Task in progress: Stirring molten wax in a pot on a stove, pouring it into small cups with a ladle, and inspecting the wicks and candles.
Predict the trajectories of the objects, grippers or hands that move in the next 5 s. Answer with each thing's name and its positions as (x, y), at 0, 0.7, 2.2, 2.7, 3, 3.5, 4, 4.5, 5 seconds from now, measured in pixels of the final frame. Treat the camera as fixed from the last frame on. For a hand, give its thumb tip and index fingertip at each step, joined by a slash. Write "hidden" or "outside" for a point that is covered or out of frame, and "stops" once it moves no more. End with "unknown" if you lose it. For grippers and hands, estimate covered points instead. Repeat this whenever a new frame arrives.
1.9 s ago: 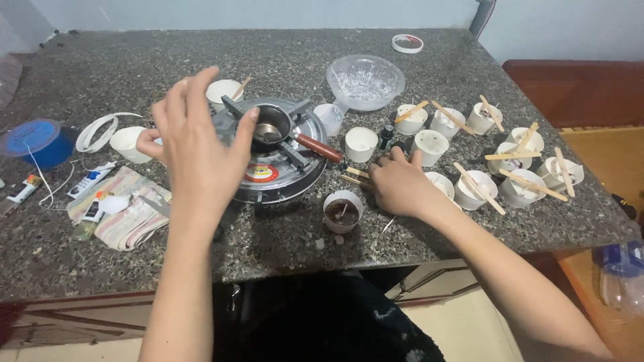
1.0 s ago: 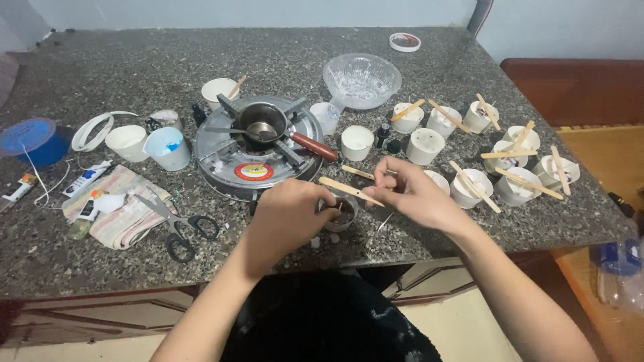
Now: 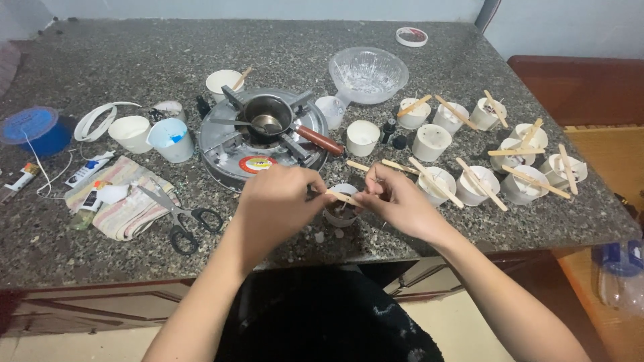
wooden craft stick: (343, 198) (341, 199) (374, 218) (446, 191) (473, 127) (463, 58) (453, 52) (450, 74) (455, 86)
paper cup of dark wax: (341, 206) (341, 206) (385, 227) (456, 208) (483, 145) (469, 77) (454, 70) (451, 86) (454, 92)
left hand: (334, 194)/(322, 194) (340, 196)/(323, 193) (311, 176)/(314, 170) (320, 178)/(320, 174) (314, 178)/(315, 172) (319, 181)/(315, 169) (320, 183)/(318, 170) (318, 187)/(316, 173) (309, 186)/(308, 172)
right hand: (361, 201)/(371, 196) (354, 196)/(355, 188) (377, 255)/(370, 195) (446, 229)/(450, 167) (467, 162)/(483, 102) (453, 88)/(475, 40) (440, 75)/(462, 45) (437, 94)/(457, 67) (463, 50)/(479, 22)

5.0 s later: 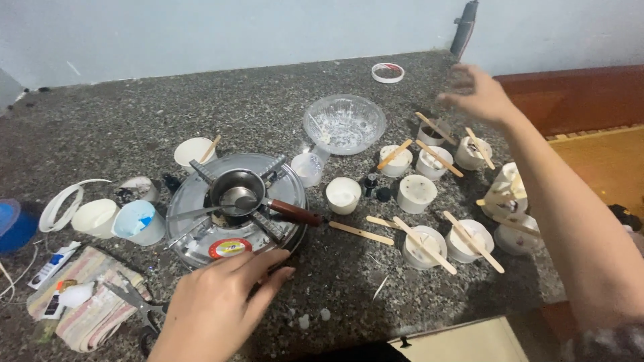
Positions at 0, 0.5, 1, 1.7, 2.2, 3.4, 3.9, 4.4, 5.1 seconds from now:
white speckled candle: (416, 193) (416, 193) (413, 195) (321, 256) (306, 261) (321, 238) (359, 218) (361, 223) (337, 255)
left hand: (284, 276)/(283, 256) (284, 273)/(286, 253) (285, 270)/(285, 255) (341, 289)/(320, 219) (328, 281)/(301, 232) (330, 277)/(293, 221) (313, 268)/(316, 238) (284, 270)/(279, 202) (316, 305)/(287, 202)
right hand: (438, 97)/(451, 67) (421, 201)/(402, 146) (414, 216)/(395, 166) (319, 304)/(294, 209) (278, 325)/(279, 218) (324, 258)/(318, 201) (404, 200)/(326, 198) (409, 198)/(326, 205) (382, 216)/(304, 236)

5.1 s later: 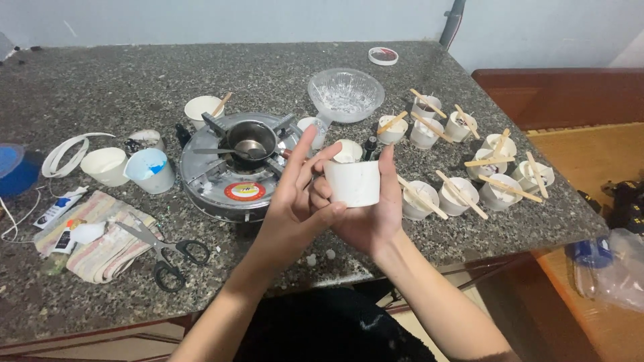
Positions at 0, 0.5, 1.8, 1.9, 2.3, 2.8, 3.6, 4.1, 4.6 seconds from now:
white speckled candle: (352, 183) (344, 180) (256, 80) (255, 79) (252, 76) (251, 79) (257, 80) (256, 83) (273, 88)
left hand: (342, 208)/(311, 129) (335, 205)/(305, 129) (256, 96)/(222, 48) (255, 95)/(222, 48) (249, 93)/(213, 42) (243, 86)/(211, 40) (245, 86)/(204, 35) (247, 86)/(203, 37) (229, 125)/(238, 124)
right hand: (393, 147)/(322, 167) (380, 147)/(324, 152) (263, 42)/(229, 73) (261, 40)/(228, 73) (254, 42)/(231, 73) (272, 50)/(236, 80) (236, 106)/(251, 58) (230, 110)/(252, 60) (246, 114)/(270, 67)

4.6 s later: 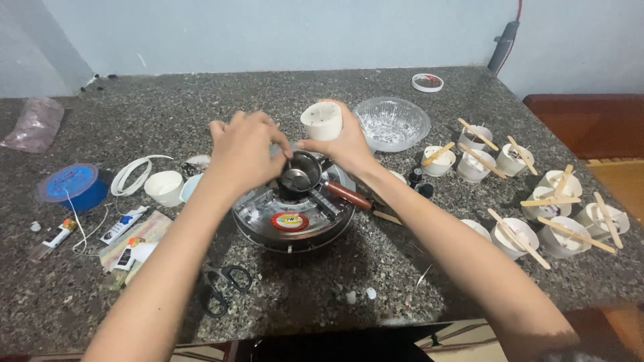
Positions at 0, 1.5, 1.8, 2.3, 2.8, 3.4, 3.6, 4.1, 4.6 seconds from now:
white speckled candle: (322, 121) (323, 128) (319, 130) (313, 131) (313, 130) (321, 124) (321, 126) (317, 130) (326, 133)
left hand: (279, 156)/(287, 155) (313, 142)/(296, 111) (312, 141)/(295, 116) (305, 140)/(289, 116) (303, 134)/(289, 118) (293, 158)/(297, 152) (292, 152)/(294, 145) (303, 155)/(300, 147) (315, 157)/(304, 145)
right hand: (295, 145)/(320, 100) (321, 137)/(305, 102) (314, 139)/(302, 105) (304, 147)/(298, 102) (305, 154)/(300, 107) (333, 120)/(307, 104) (327, 133)/(305, 108) (335, 123)/(294, 113) (342, 128)/(299, 106)

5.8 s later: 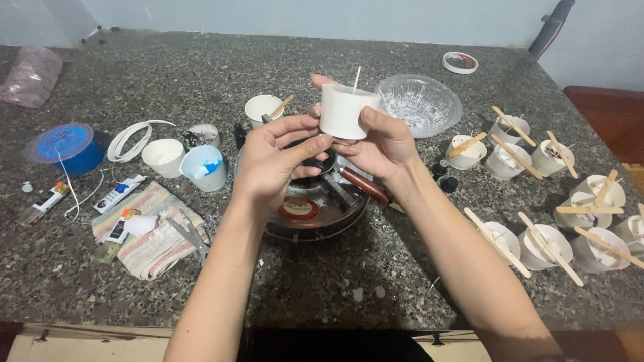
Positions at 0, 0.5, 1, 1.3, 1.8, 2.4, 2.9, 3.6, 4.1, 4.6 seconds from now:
white speckled candle: (348, 112) (349, 114) (349, 115) (347, 113) (348, 115) (346, 120) (349, 119) (348, 113) (339, 111) (334, 112)
left hand: (330, 138)/(319, 124) (325, 141)/(320, 127) (325, 138)/(321, 125) (322, 138)/(317, 123) (322, 138)/(320, 124) (322, 131)/(322, 130) (318, 115)/(308, 118) (310, 147)/(299, 156) (316, 134)/(308, 107) (326, 138)/(308, 99)
right hand: (361, 110)/(314, 78) (355, 122)/(315, 80) (355, 120)/(316, 82) (349, 117)/(318, 87) (345, 128)/(322, 88) (341, 139)/(324, 96) (339, 145)/(321, 94) (337, 122)/(327, 90) (341, 104)/(312, 87) (334, 105)/(310, 91)

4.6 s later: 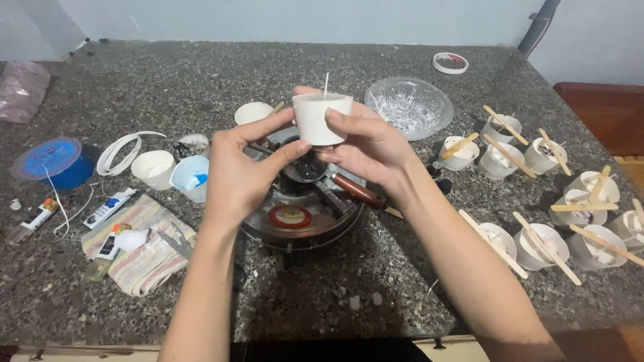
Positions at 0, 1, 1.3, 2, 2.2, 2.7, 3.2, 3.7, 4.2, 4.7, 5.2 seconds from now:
white speckled candle: (322, 119) (325, 103) (338, 102) (327, 109) (324, 113) (323, 113) (337, 102) (338, 115) (333, 111) stops
left hand: (316, 145)/(296, 106) (290, 134)/(274, 102) (302, 126)/(290, 99) (315, 124)/(292, 92) (312, 124)/(287, 97) (303, 115)/(270, 102) (321, 144)/(294, 143) (318, 135)/(302, 105) (313, 139)/(297, 105) (316, 146)/(296, 106) (318, 140)/(293, 101)
right hand: (322, 111)/(297, 98) (318, 106)/(313, 88) (360, 99)/(318, 82) (350, 103)/(311, 87) (340, 110)/(304, 92) (333, 112)/(310, 100) (354, 96)/(328, 87) (359, 112)/(306, 89) (346, 104)/(308, 88) (338, 115)/(308, 94) (327, 117)/(309, 88)

